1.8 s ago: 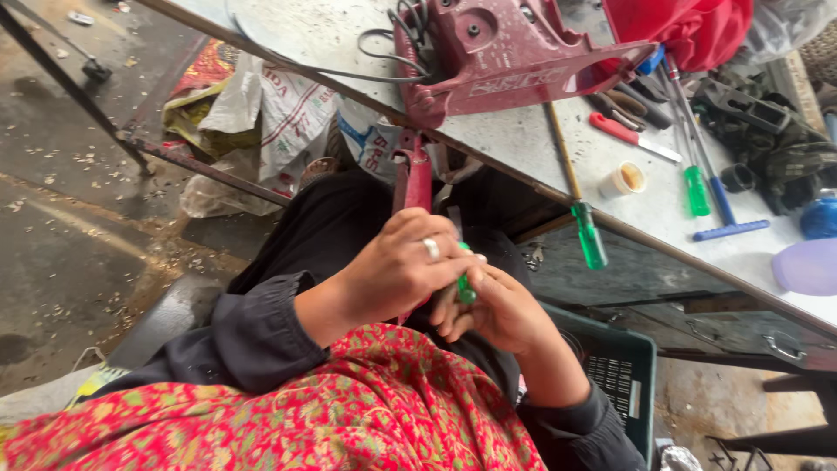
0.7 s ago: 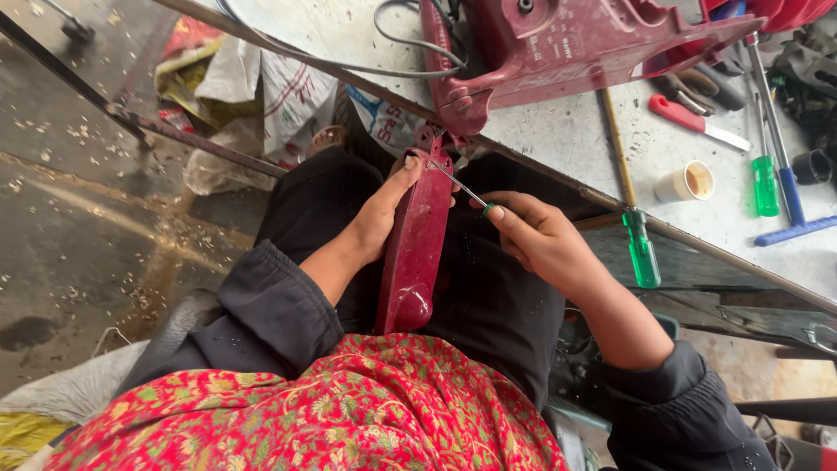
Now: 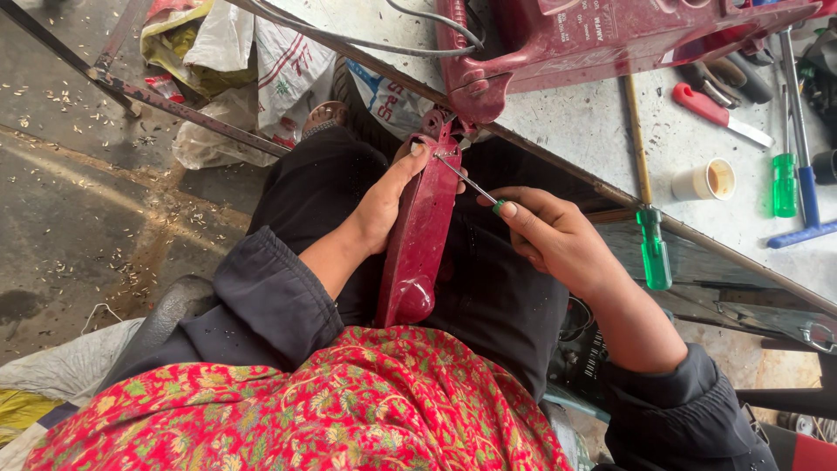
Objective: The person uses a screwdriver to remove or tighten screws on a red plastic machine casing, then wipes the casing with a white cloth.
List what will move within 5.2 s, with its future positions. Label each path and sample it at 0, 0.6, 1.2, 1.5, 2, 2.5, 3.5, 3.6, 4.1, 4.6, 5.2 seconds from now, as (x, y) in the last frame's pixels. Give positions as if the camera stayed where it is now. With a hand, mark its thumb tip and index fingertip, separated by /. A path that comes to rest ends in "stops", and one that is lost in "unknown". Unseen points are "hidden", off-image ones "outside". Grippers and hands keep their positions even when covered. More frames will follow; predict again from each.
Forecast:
small green-handled screwdriver: (494, 204) (500, 180) (493, 185) (493, 190) (497, 192) (497, 191) (491, 198) (482, 193) (491, 195) stops
left hand: (415, 146)/(455, 160) (407, 143)/(445, 157) (409, 144)/(444, 161) (410, 145)/(446, 163) (412, 146)/(447, 162) (413, 148)/(446, 161) (413, 150)/(441, 155) stops
right hand: (508, 208)/(484, 205) (513, 177)/(494, 193) (496, 201)/(502, 173) (495, 209)/(500, 179) (498, 210)/(506, 180) (498, 210)/(503, 180) (483, 213)/(503, 200) (489, 218)/(515, 208) (477, 211)/(516, 210) (493, 204)/(506, 213) (483, 209)/(498, 201)

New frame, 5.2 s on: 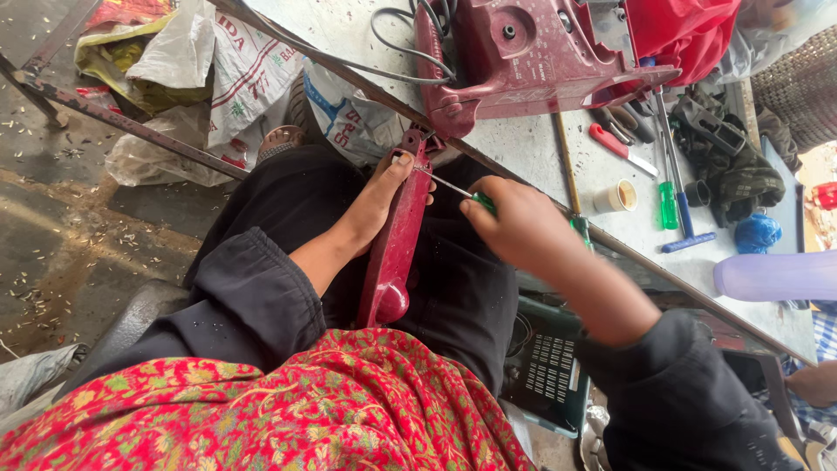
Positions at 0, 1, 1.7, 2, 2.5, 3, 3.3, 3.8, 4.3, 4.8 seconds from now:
left hand: (404, 155)/(423, 166) (404, 154)/(421, 156) (407, 158)/(421, 161) (407, 156)/(424, 165) (404, 156)/(425, 169) (397, 153)/(425, 166) (399, 152)/(423, 170) (404, 157)/(403, 140) (427, 163)/(382, 97) (409, 209)/(413, 172)
right hand: (464, 206)/(475, 200) (469, 185)/(495, 205) (468, 207)/(494, 201) (474, 214)/(480, 187) (470, 208)/(485, 195) (466, 202)/(482, 199) (468, 207)/(478, 182) (478, 196)/(491, 192) (483, 202)/(479, 183) (465, 191)/(464, 177)

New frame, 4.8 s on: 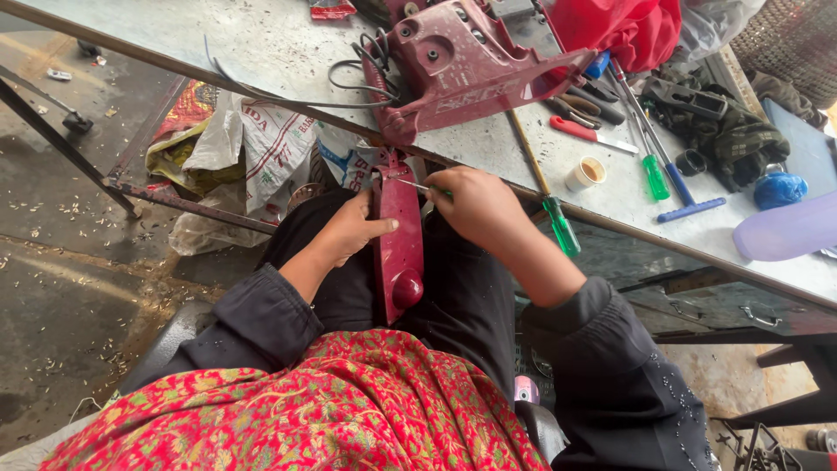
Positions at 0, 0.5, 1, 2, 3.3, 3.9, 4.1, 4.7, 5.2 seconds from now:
small green-handled screwdriver: (433, 190) (416, 180) (427, 186) (423, 182) (429, 184) (429, 189) (432, 187) (423, 184) (423, 182)
left hand: (396, 224)/(397, 193) (394, 223)/(398, 198) (397, 222)/(395, 197) (398, 221)/(399, 199) (398, 221)/(398, 201) (406, 213)/(407, 182) stops
right hand: (428, 195)/(429, 183) (439, 196)/(424, 180) (426, 197)/(436, 179) (446, 196)/(446, 189) (431, 197)/(449, 185) (431, 199)/(448, 191) (430, 190)/(452, 190) (430, 195)/(440, 188) (432, 190)/(440, 185)

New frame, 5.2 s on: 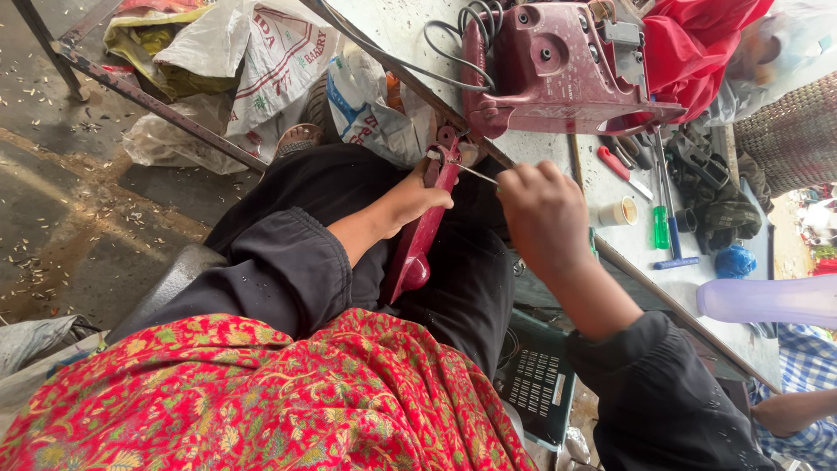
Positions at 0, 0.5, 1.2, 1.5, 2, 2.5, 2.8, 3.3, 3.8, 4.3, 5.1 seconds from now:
small green-handled screwdriver: (494, 182) (501, 181) (490, 171) (499, 185) (498, 185) (492, 193) (487, 178) (503, 186) (490, 190) (472, 161) (459, 167)
right hand: (501, 193)/(511, 192) (498, 193)/(516, 191) (505, 194)/(505, 178) (498, 191)/(514, 194) (500, 190)/(512, 192) (488, 196)/(496, 189) (503, 203)/(497, 184) (501, 195)/(520, 194) (478, 190)/(493, 183) (455, 157)/(466, 153) (456, 170)/(464, 156)

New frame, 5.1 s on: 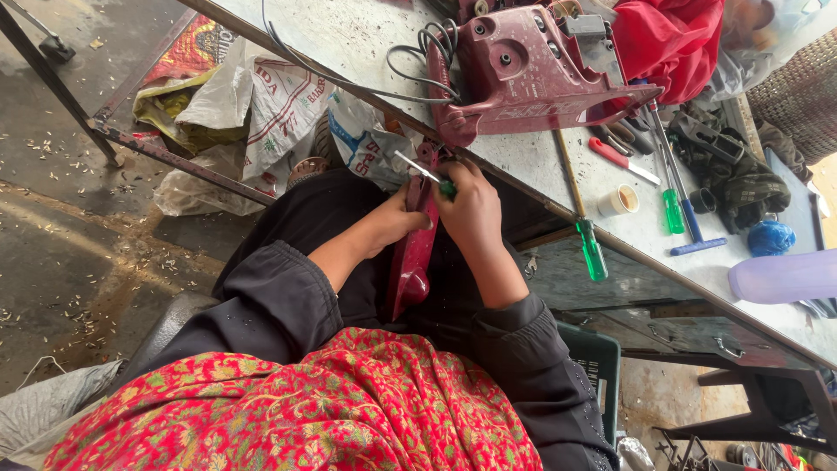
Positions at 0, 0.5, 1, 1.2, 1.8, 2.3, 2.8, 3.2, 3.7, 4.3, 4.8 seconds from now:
small green-handled screwdriver: (437, 181) (439, 183) (481, 219) (481, 224) (478, 222) (476, 221) (477, 220) (475, 219) (479, 211) (478, 207) (466, 188)
right hand: (435, 184)/(441, 169) (436, 188)/(442, 172) (483, 228)/(482, 209) (481, 230)/(476, 212) (484, 217)/(469, 207) (483, 217)/(466, 209) (487, 215)/(468, 207) (485, 216)/(468, 207) (487, 205)/(471, 206) (473, 212)/(476, 195) (448, 187)/(459, 187)

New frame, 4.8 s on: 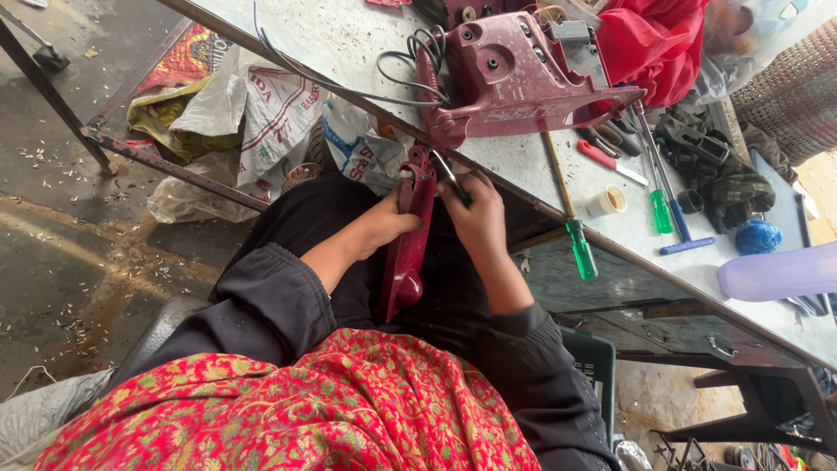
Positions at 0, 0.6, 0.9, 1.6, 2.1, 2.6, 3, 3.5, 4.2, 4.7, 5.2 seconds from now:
long maroon plastic cover: (409, 237) (409, 239) (409, 240) (407, 234) (404, 231) (409, 222) (407, 222) (415, 229) (424, 228) (421, 228) (431, 229)
small green-handled screwdriver: (456, 186) (437, 181) (440, 181) (631, 264) (625, 193) (647, 195) stops
small paper cup of tea: (607, 203) (607, 203) (607, 203) (607, 203) (607, 203) (624, 201) (670, 253) outside hidden hidden hidden
left hand: (422, 225)/(424, 187) (425, 230)/(425, 184) (422, 230)/(423, 183) (418, 226)/(423, 193) (415, 223)/(419, 184) (419, 211)/(423, 184) (411, 191)/(414, 178) (412, 188)/(417, 180) (420, 205)/(426, 196) (426, 201)/(420, 182) (421, 174)/(421, 156)
right hand: (442, 188)/(453, 188) (428, 183)/(434, 173) (430, 182)/(433, 172) (649, 224)/(669, 211) (638, 187)/(643, 180) (604, 202)/(630, 185) (645, 260)/(672, 224) outside/(745, 438) (672, 426)/(657, 469) outside (602, 462)/outside

